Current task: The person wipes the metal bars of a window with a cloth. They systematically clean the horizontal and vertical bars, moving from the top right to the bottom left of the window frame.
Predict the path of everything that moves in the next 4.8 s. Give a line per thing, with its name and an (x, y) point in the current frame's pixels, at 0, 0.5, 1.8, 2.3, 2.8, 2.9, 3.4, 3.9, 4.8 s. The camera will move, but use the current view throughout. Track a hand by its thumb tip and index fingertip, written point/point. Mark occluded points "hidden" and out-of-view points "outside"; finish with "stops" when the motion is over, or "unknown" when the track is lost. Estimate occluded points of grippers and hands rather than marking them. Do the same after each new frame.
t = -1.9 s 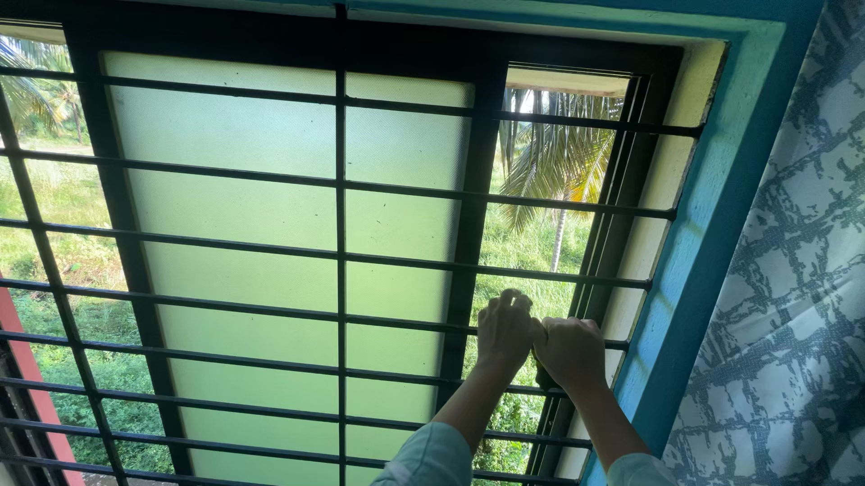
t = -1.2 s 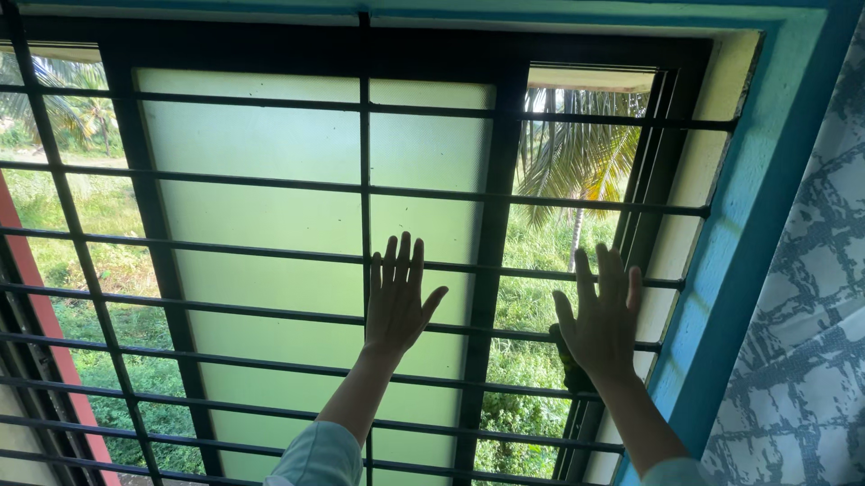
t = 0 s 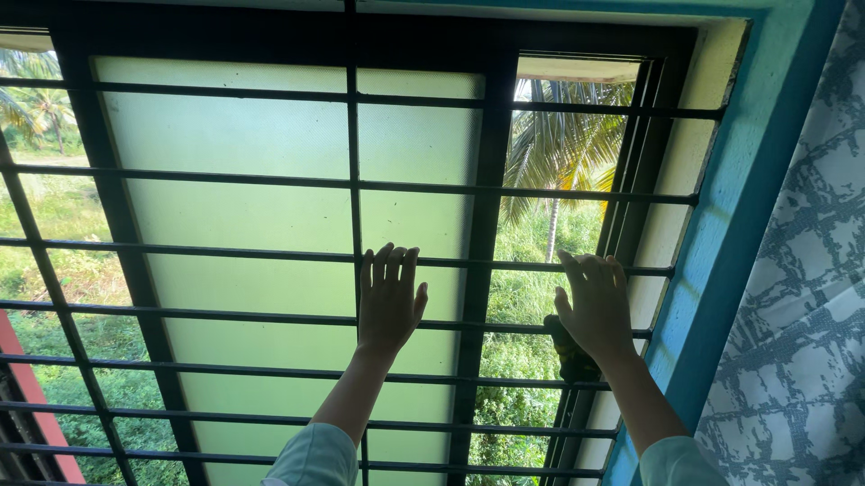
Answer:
dark cloth with yellow stripes: (570, 351) (561, 339) (568, 336) (560, 326) (550, 311) (547, 309) (585, 341) (591, 355) (572, 361)
left hand: (423, 286)/(409, 250) (421, 286)/(409, 252) (539, 328)/(529, 312) (547, 320)/(514, 308) (525, 314)/(540, 305) (522, 316)/(536, 305) (548, 349)/(525, 311) (556, 358)/(550, 336) (546, 325)/(523, 332)
right hand: (560, 290)/(562, 253) (568, 328)/(579, 320) (578, 311)/(587, 288) (581, 295)/(584, 290) (536, 340)/(555, 322) (543, 347)/(553, 331) (634, 305)/(624, 308) (614, 303)/(614, 303) (659, 298)/(648, 300)

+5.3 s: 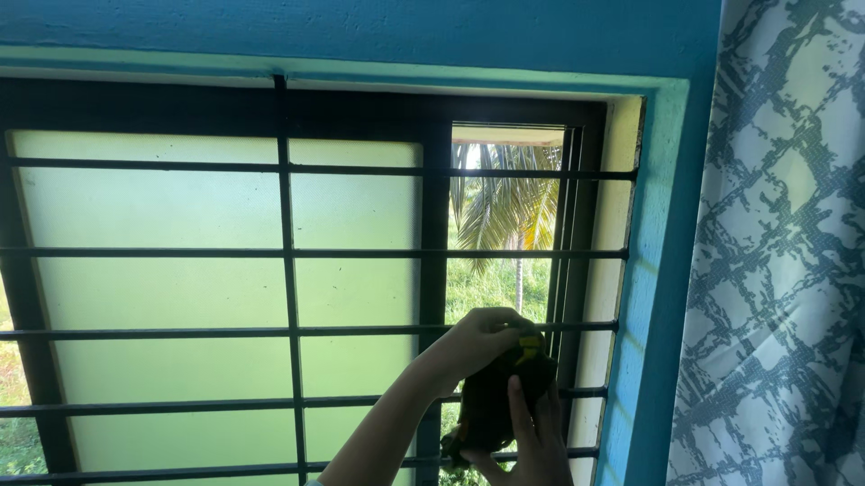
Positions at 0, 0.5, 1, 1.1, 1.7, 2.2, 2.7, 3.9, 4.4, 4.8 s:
dark cloth with yellow stripes: (500, 389) (603, 161) (593, 240) (582, 226) (500, 193) (572, 212) (510, 203) (535, 223) (351, 205) (529, 229)
left hand: (521, 334)/(532, 336) (414, 236)/(401, 215) (364, 251)/(342, 256) (363, 252)/(340, 257) (361, 251)/(343, 252) (358, 251)/(341, 253) (362, 251)/(345, 254) (321, 268)/(289, 251) (318, 276)/(285, 254) (316, 277)/(283, 254)
right hand: (474, 439)/(514, 367) (582, 198)/(598, 142) (585, 191)/(596, 160) (575, 178)/(589, 167) (520, 193)/(509, 160) (571, 187)/(580, 156) (508, 185)/(514, 158) (492, 179)/(493, 164) (329, 191)/(319, 156) (539, 202)/(536, 165)

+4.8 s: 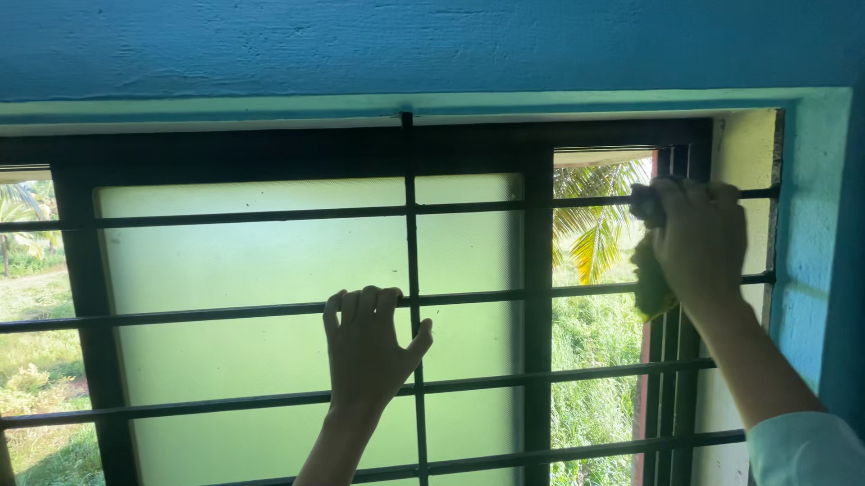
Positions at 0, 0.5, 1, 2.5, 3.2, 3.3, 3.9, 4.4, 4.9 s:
dark cloth with yellow stripes: (654, 257) (693, 214) (479, 250) (466, 224) (417, 225) (406, 229) (405, 216) (416, 243) (465, 293)
left hand: (429, 326)/(392, 304) (421, 322)/(387, 303) (420, 323)/(385, 300) (420, 322)/(386, 301) (419, 322)/(384, 303) (417, 325)/(383, 305) (422, 325)/(385, 301) (431, 353)/(391, 296) (406, 342)/(376, 298)
right hand: (662, 227)/(659, 188) (671, 233)/(683, 185) (442, 244)/(421, 204) (440, 222)/(430, 196) (404, 165)/(407, 116) (399, 188)/(396, 132) (388, 191)/(367, 132) (404, 248)/(416, 177) (429, 323)/(414, 285)

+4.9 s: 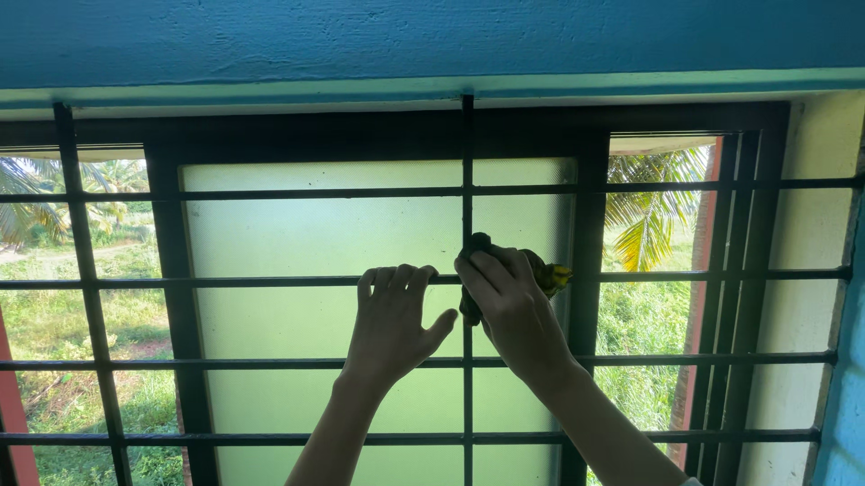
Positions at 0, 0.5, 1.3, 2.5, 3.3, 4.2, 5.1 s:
dark cloth with yellow stripes: (514, 273) (506, 251) (478, 256) (539, 246) (794, 237) (668, 219) (627, 248)
left hand: (452, 318)/(425, 275) (423, 314)/(423, 271) (429, 323)/(426, 275) (419, 317)/(428, 273) stops
right hand: (476, 301)/(463, 262) (457, 259)/(448, 240) (467, 233)/(468, 204) (522, 194)/(510, 145) (792, 202)/(781, 152) (667, 203)/(657, 166) (618, 209)/(612, 175)

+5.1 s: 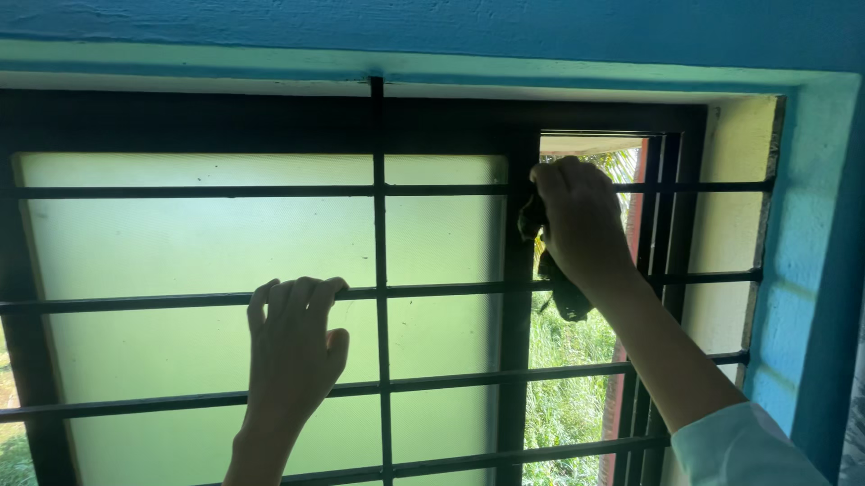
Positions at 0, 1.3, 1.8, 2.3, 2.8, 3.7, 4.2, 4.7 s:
dark cloth with yellow stripes: (551, 254) (758, 263) (780, 225) (769, 325) (773, 364) (737, 360) (507, 362) (647, 353)
right hand: (543, 213)/(536, 177) (752, 191)/(761, 182) (775, 161)/(775, 139) (766, 287)/(742, 241) (759, 292)/(752, 265) (705, 314)/(704, 269) (485, 340)/(481, 277) (646, 324)/(661, 266)

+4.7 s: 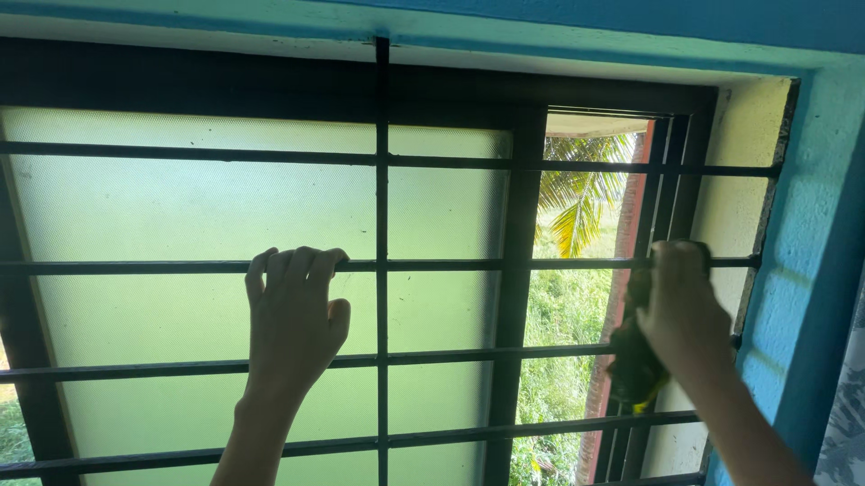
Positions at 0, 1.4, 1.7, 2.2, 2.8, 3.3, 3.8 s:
dark cloth with yellow stripes: (641, 335) (500, 346) (660, 335) (691, 335) (457, 298) (475, 321) (702, 332)
right hand: (641, 307)/(661, 249) (504, 320)/(498, 253) (670, 304)/(673, 249) (698, 290)/(716, 250) (429, 301)/(438, 272) (463, 291)/(462, 265) (712, 278)/(717, 276)

